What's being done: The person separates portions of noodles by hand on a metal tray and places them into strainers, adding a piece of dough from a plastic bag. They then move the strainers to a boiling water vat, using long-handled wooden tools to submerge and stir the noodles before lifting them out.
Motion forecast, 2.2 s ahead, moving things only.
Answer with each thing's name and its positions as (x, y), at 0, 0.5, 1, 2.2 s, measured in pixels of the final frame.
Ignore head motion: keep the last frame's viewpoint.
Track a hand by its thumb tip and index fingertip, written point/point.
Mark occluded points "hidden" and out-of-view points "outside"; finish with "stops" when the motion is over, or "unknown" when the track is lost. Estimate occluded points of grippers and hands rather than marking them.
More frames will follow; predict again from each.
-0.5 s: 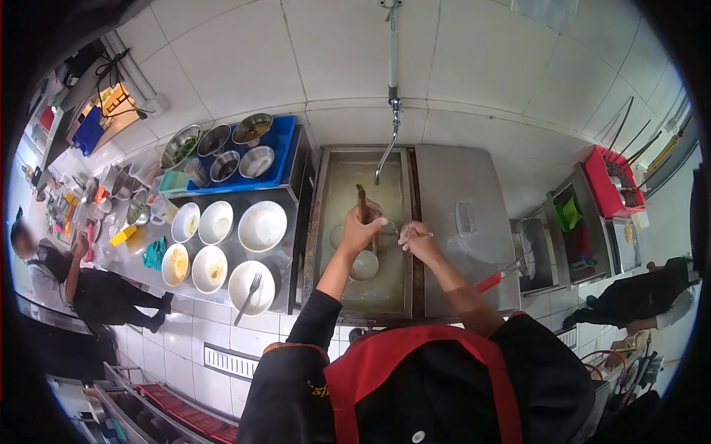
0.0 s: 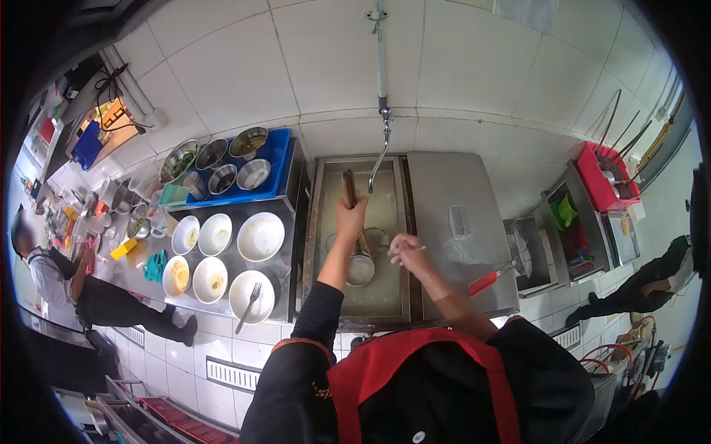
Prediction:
noodle strainer with dark wooden handle: (360, 255) (353, 248) (349, 240) (333, 241)
left hand: (365, 196)/(361, 205) (369, 186)/(363, 196) (361, 215)/(351, 194) (182, 359)/(184, 357)

